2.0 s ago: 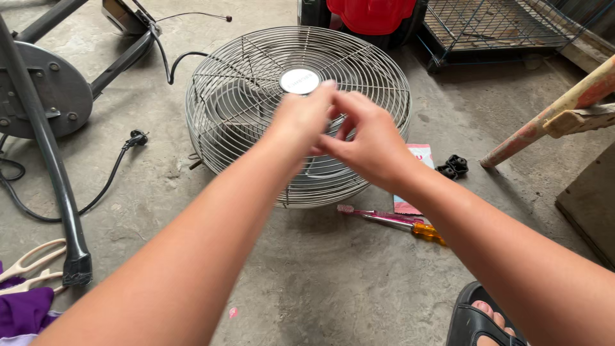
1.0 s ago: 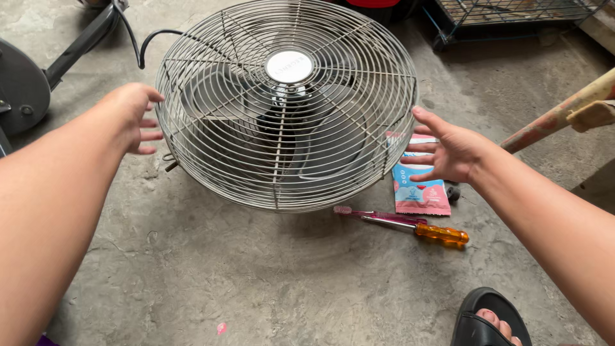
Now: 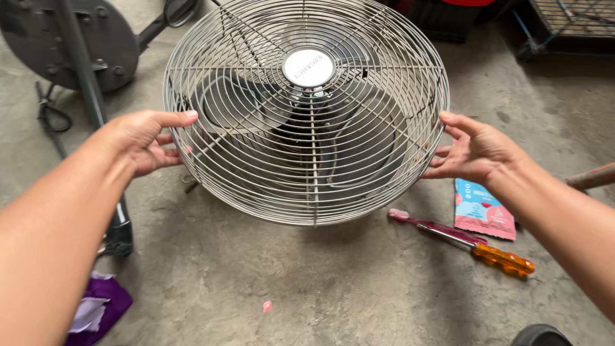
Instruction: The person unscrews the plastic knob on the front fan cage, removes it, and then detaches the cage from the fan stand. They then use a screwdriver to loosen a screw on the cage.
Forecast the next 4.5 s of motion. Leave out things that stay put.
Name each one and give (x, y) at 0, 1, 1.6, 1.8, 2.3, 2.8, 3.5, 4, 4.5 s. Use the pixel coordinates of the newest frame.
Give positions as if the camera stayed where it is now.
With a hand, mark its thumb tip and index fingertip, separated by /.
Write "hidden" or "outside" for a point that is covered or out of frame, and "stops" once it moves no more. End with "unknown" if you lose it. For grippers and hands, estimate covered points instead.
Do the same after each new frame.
wire fan cage with blades and motor: (307, 106) (302, 117) (315, 122) (311, 119) (300, 122) (306, 120) (306, 122) (304, 135) (346, 95)
orange-handled screwdriver: (480, 251) (470, 247) (475, 263) (461, 253) (462, 236) (436, 207) (444, 181) (478, 184) (552, 156)
left hand: (193, 120)/(189, 120) (237, 159)/(215, 139) (224, 190)/(247, 150) (218, 192)/(248, 150) (215, 187)/(236, 150) (200, 141)/(165, 126) (207, 110)/(200, 135) (182, 75)/(171, 128) outside
right hand: (440, 117)/(428, 119) (488, 252)/(479, 247) (477, 268)/(475, 256) (456, 259)/(458, 246) (428, 212)/(430, 202) (400, 167)/(403, 185) (409, 145)/(429, 167) (432, 133)/(455, 161) (512, 97)/(504, 151)

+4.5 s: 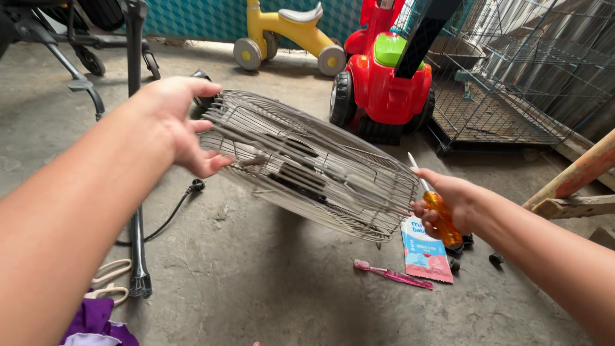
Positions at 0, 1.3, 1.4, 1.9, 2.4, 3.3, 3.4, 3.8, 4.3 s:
wire fan cage with blades and motor: (307, 167) (321, 141) (321, 140) (320, 144) (326, 140) (337, 137) (340, 138) (338, 133) (337, 133)
orange-handled screwdriver: (433, 202) (380, 112) (375, 108) (381, 115) (398, 97) (428, 94) (431, 94) (429, 94) (482, 81)
left hand: (221, 88)/(205, 117) (252, 46)/(238, 53) (247, 49)/(235, 56) (241, 31)/(232, 63) outside/(244, 39) (332, 54)/(317, 50) (353, 81)/(334, 38) (335, 121)/(368, 50) (338, 111)/(373, 47)
right hand: (414, 170)/(418, 204) (358, 138)/(377, 108) (353, 136)/(372, 107) (355, 143)/(374, 123) (372, 124)/(387, 112) (398, 112)/(411, 110) (399, 112)/(410, 108) (399, 112)/(410, 107) (479, 90)/(464, 80)

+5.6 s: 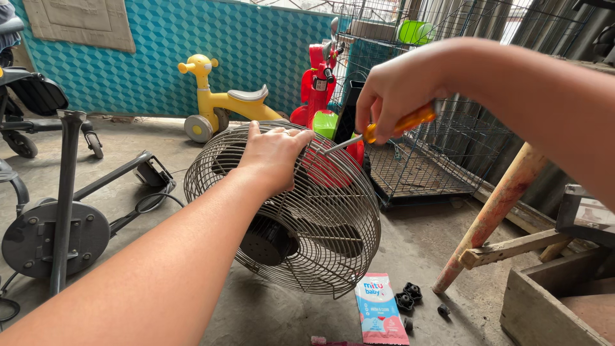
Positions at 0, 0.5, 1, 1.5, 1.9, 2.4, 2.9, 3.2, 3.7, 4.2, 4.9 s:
orange-handled screwdriver: (377, 131) (360, 179) (389, 138) (390, 116) (379, 159) (409, 151) (392, 185) (387, 195) (378, 204) (400, 179) (402, 147)
left hand: (285, 179)/(311, 132) (288, 181)/(312, 132) (287, 176)/(314, 133) (287, 174)/(314, 135) (291, 176)/(314, 138) (306, 188)/(325, 144) (308, 193)/(327, 142) (310, 196)/(328, 142) (310, 198)/(326, 142) (309, 195)/(326, 143) (301, 192)/(321, 145)
right hand: (378, 145)/(369, 135) (348, 183)/(345, 172) (373, 139)/(366, 147) (376, 127)/(369, 135) (367, 166)/(367, 167) (392, 152)/(380, 155) (377, 188)/(370, 172) (374, 200)/(367, 179) (363, 211)/(361, 186) (383, 180)/(376, 171) (386, 155)/(374, 157)

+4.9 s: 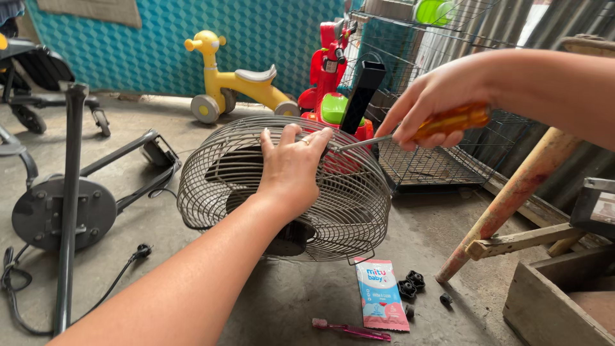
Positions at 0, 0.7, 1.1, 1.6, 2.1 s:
orange-handled screwdriver: (413, 132) (400, 126) (387, 168) (369, 194) (359, 203)
left hand: (306, 176)/(328, 128) (300, 181)/(321, 131) (302, 186)/(317, 133) (303, 189)/(316, 132) (298, 197)/(308, 143)
right hand: (396, 140)/(382, 142) (382, 138)/(373, 140) (368, 176)/(363, 163) (351, 199)/(352, 171) (342, 211)/(344, 182)

